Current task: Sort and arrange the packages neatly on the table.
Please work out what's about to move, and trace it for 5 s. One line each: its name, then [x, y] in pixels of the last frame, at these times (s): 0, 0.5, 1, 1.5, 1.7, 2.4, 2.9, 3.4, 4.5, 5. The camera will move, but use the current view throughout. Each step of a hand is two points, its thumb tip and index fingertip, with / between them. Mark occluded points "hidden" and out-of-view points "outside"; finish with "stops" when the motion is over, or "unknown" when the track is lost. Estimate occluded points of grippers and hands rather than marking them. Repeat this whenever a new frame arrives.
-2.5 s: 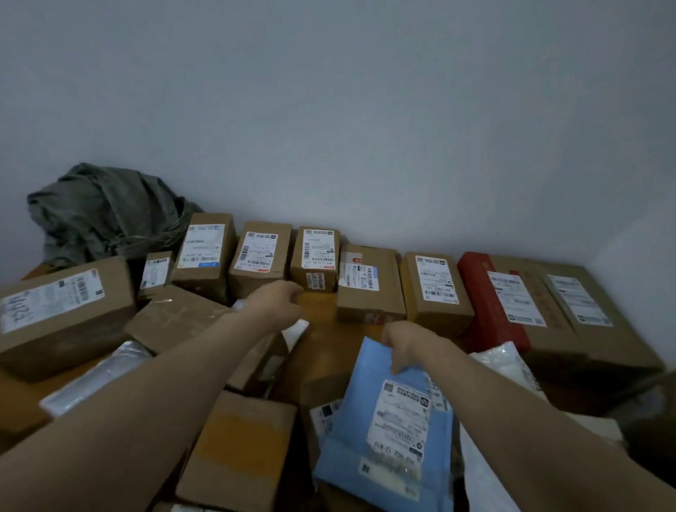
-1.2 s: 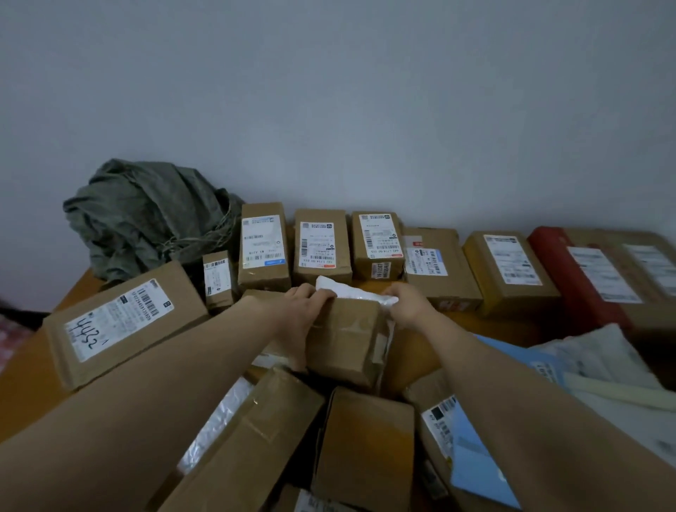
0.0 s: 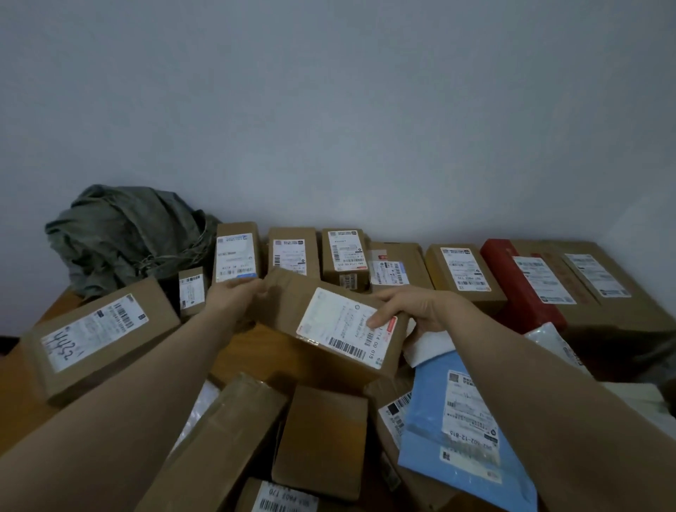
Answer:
long cardboard box with red-cornered label: [333, 320] [313, 324] stops
cardboard box marked 4432: [100, 338] [100, 338] [112, 326] [123, 315] [118, 321] stops
small shiny white bubble mailer: [199, 410] [199, 410] [199, 410] [199, 410] [199, 410] [199, 410] [199, 410] [199, 410] [188, 417] [179, 384]
left hand: [265, 286]/[249, 279] [219, 317]/[217, 320] unknown
right hand: [369, 331]/[357, 310] [343, 300]/[327, 281] [207, 329]/[192, 313] [133, 356]/[137, 329] [129, 385]/[134, 358] outside outside/[82, 489] outside [54, 502]/[98, 455] [97, 416]/[118, 404]

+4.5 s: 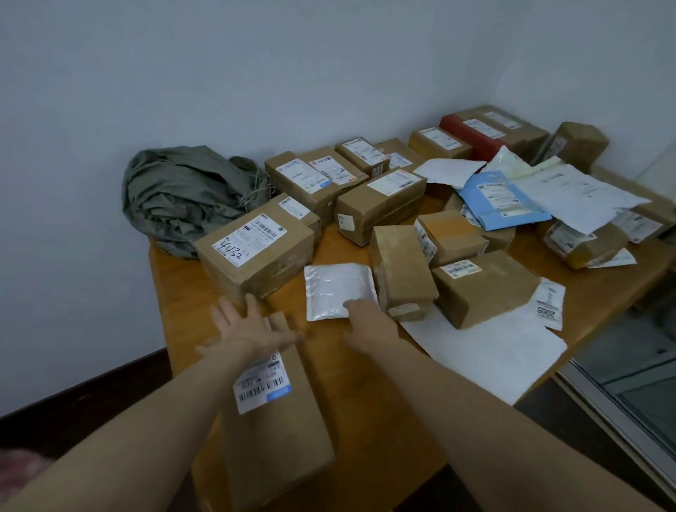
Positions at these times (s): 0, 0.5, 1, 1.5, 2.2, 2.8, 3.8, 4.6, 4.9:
large flat cardboard box: [269, 412] [259, 390] [239, 349] stops
small shiny white bubble mailer: [340, 290] [312, 280] [322, 275] [277, 251] [260, 253] [306, 266] [375, 325] [376, 313] [376, 313]
narrow cardboard box with blue-marked label: [402, 269] [402, 269] [399, 267] [333, 297] [317, 318] [316, 302] stops
cardboard box with small barcode sticker: [485, 287] [485, 287] [485, 287] [485, 287] [485, 287] [485, 287] [468, 284] [448, 302] [387, 365]
left hand: [306, 334]/[245, 287] [294, 324]/[250, 288] [313, 268]/[307, 269] [264, 242]/[256, 247] [243, 247]/[232, 250] [279, 261]/[275, 258] [398, 297]/[382, 259] [431, 271]/[413, 266] [412, 308]/[385, 326]
right hand: [346, 324]/[344, 298] [323, 282]/[323, 276] [384, 243]/[398, 237] [340, 289]/[345, 276] [300, 350]/[331, 289] [361, 268]/[356, 278] [482, 276]/[515, 294] [465, 311]/[469, 310] [421, 401]/[419, 381]

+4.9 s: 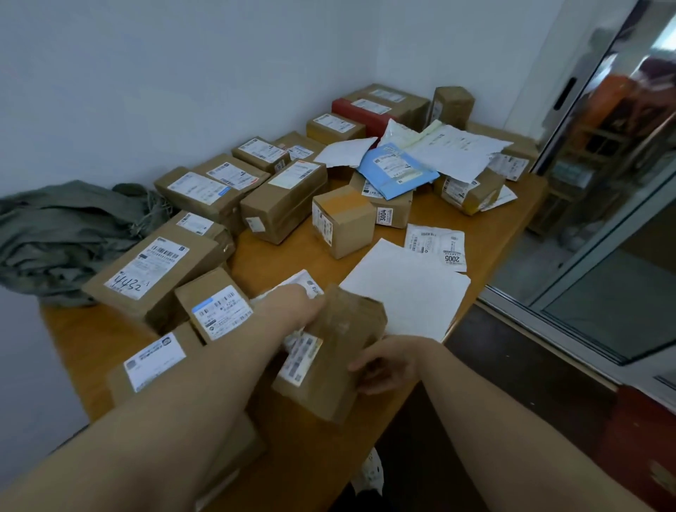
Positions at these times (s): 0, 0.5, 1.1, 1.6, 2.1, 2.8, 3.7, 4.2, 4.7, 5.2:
long cardboard box with red-cornered label: [283, 198] [283, 198] [283, 198] [283, 198] [291, 191] [279, 205] [261, 215] stops
small shiny white bubble mailer: [296, 290] [296, 290] [296, 290] [296, 290] [296, 290] [296, 290] [296, 290] [296, 290] [286, 306] [286, 310]
cardboard box with small barcode sticker: [331, 352] [315, 382] [280, 422] stops
small box with orange tape: [343, 220] [343, 220] [343, 220] [344, 214] [320, 249] [323, 255] [321, 255] [312, 245] stops
large white envelope marked 72-5: [407, 287] [407, 287] [407, 287] [407, 287] [407, 287] [407, 287] [399, 284] [416, 276] [394, 288] [387, 298]
left hand: [324, 292]/[305, 316] [277, 329]/[272, 315] [282, 295]/[267, 290] [314, 248]/[306, 234] [284, 212]/[253, 187] [276, 228]/[239, 198] [338, 250]/[348, 221] [329, 250]/[314, 227] [317, 316]/[297, 296] [313, 332]/[276, 274]
right hand: [348, 377]/[348, 358] [327, 349]/[356, 338] [331, 293]/[348, 291] [326, 219]/[363, 186] [340, 231]/[334, 237] [300, 192]/[313, 176] [398, 291]/[356, 257] [395, 255]/[394, 247] [426, 319]/[397, 287] [373, 306]/[374, 293]

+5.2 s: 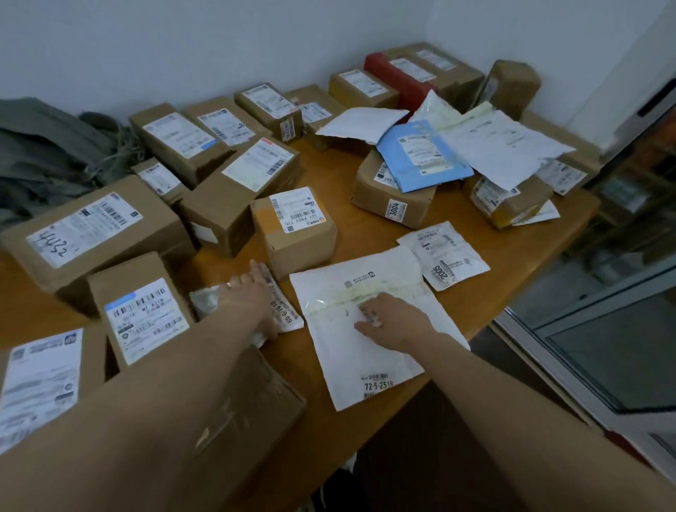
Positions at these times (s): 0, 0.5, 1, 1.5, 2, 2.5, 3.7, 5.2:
white padded mailer: [360, 123] [360, 123] [360, 123] [360, 123] [360, 123] [360, 123] [360, 123] [333, 80]
small shiny white bubble mailer: [254, 303] [238, 280] [201, 207] [291, 211] [354, 249] [320, 227] [364, 182] [364, 182]
small box with orange tape: [294, 227] [294, 225] [224, 262] stops
large white envelope marked 72-5: [370, 322] [361, 326] [361, 326] [343, 342] [321, 335] stops
small white mailer marked 2005: [444, 254] [444, 254] [444, 254] [444, 254] [444, 254] [426, 286] [421, 276] [421, 276]
blue mailer: [423, 154] [423, 154] [423, 154] [423, 154] [423, 154] [423, 154] [456, 245] [465, 272]
square cardboard box with yellow-cornered label: [391, 190] [391, 190] [391, 190] [391, 190] [391, 190] [391, 190] [398, 171] [385, 203]
left hand: [278, 335]/[250, 259] [240, 238]/[244, 245] [173, 181]/[173, 176] [301, 187]/[298, 200] [340, 270]/[351, 239] [358, 250]/[343, 233] [411, 197]/[398, 163] [331, 83]/[323, 90]
right hand: [355, 321]/[361, 303] [297, 228]/[308, 202] [281, 261]/[275, 228] [321, 340]/[326, 301] [408, 278]/[399, 270] [437, 255]/[438, 273] [510, 244]/[504, 238] [395, 154]/[400, 144]

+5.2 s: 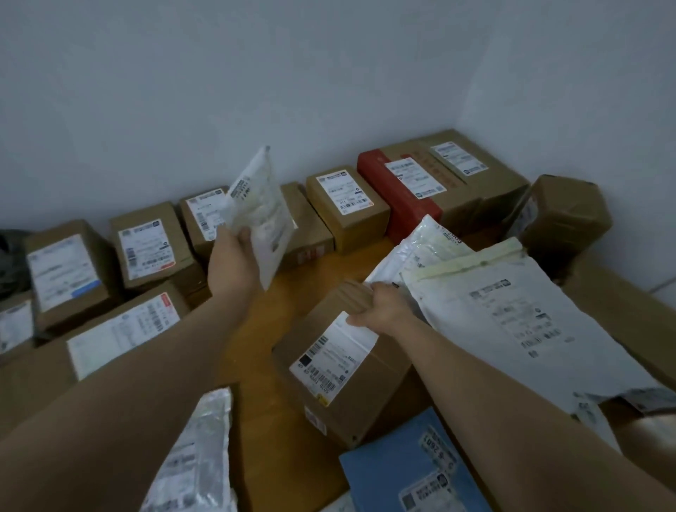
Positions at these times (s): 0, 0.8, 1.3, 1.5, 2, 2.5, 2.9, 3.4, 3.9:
white padded mailer: [260, 214] [269, 292] [259, 288] stops
square cardboard box with yellow-cornered label: [340, 361] [345, 378] [352, 384] [356, 384] [345, 385] [331, 273] [316, 232] [367, 277] [470, 278]
large white envelope with yellowish strip: [523, 322] [523, 322] [554, 328] [550, 327] [533, 341] [533, 324] [474, 293] [357, 368] [357, 368]
small cardboard box with yellow tape: [537, 422] [537, 422] [537, 422] [537, 422] [537, 422] [537, 422] [537, 422] [538, 412] [498, 407]
left hand: [242, 227]/[240, 229] [344, 354]/[300, 295] [399, 433]/[343, 320] [397, 380]/[324, 309] [324, 341]/[303, 346] [309, 280]/[302, 300] [284, 240]/[296, 258] [336, 274]/[337, 300] [447, 270]/[432, 289]
right hand: [348, 312]/[368, 289] [351, 328]/[391, 313] [439, 333]/[462, 280] [457, 339]/[467, 294] [382, 359]/[427, 351] [461, 378]/[502, 311] [462, 343]/[464, 300] [469, 413]/[494, 353] [505, 412]/[546, 364]

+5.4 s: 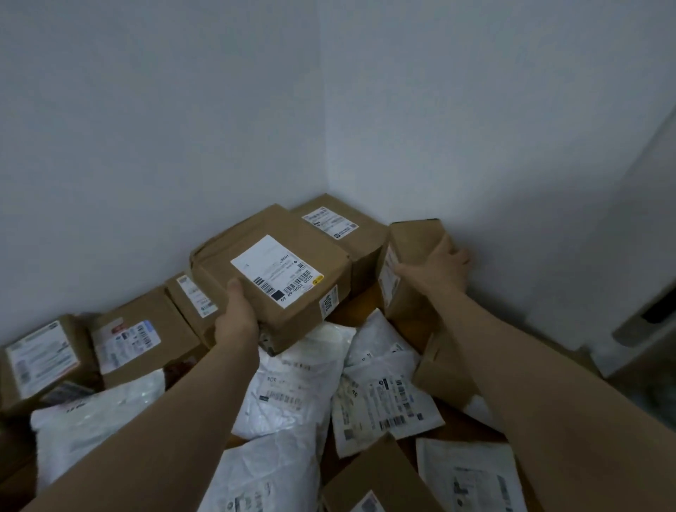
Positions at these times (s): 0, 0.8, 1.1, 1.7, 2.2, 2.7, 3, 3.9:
square cardboard box with yellow-cornered label: [271, 274] [289, 250] [289, 250] [289, 250] [289, 250] [289, 250] [289, 250] [377, 281]
small cardboard box with red-cornered label: [412, 266] [418, 267] [407, 276] [393, 285] [397, 287] [397, 287] [397, 287] hidden
long cardboard box with side label: [465, 375] [465, 375] [465, 375] [465, 375] [506, 384] [499, 356] [511, 359] [511, 359]
left hand: [230, 275]/[248, 301] [349, 353]/[341, 329] [373, 414]/[379, 386] [377, 430]/[378, 349] [406, 425]/[397, 336] [366, 443]/[368, 372] [370, 366]/[351, 348] [382, 346]/[376, 339]
right hand: [392, 264]/[451, 235] [412, 273]/[457, 247] [416, 268]/[446, 257] [425, 269]/[425, 259] [468, 386]/[464, 298] [456, 346]/[480, 285] [450, 366]/[456, 376] [438, 344]/[453, 336]

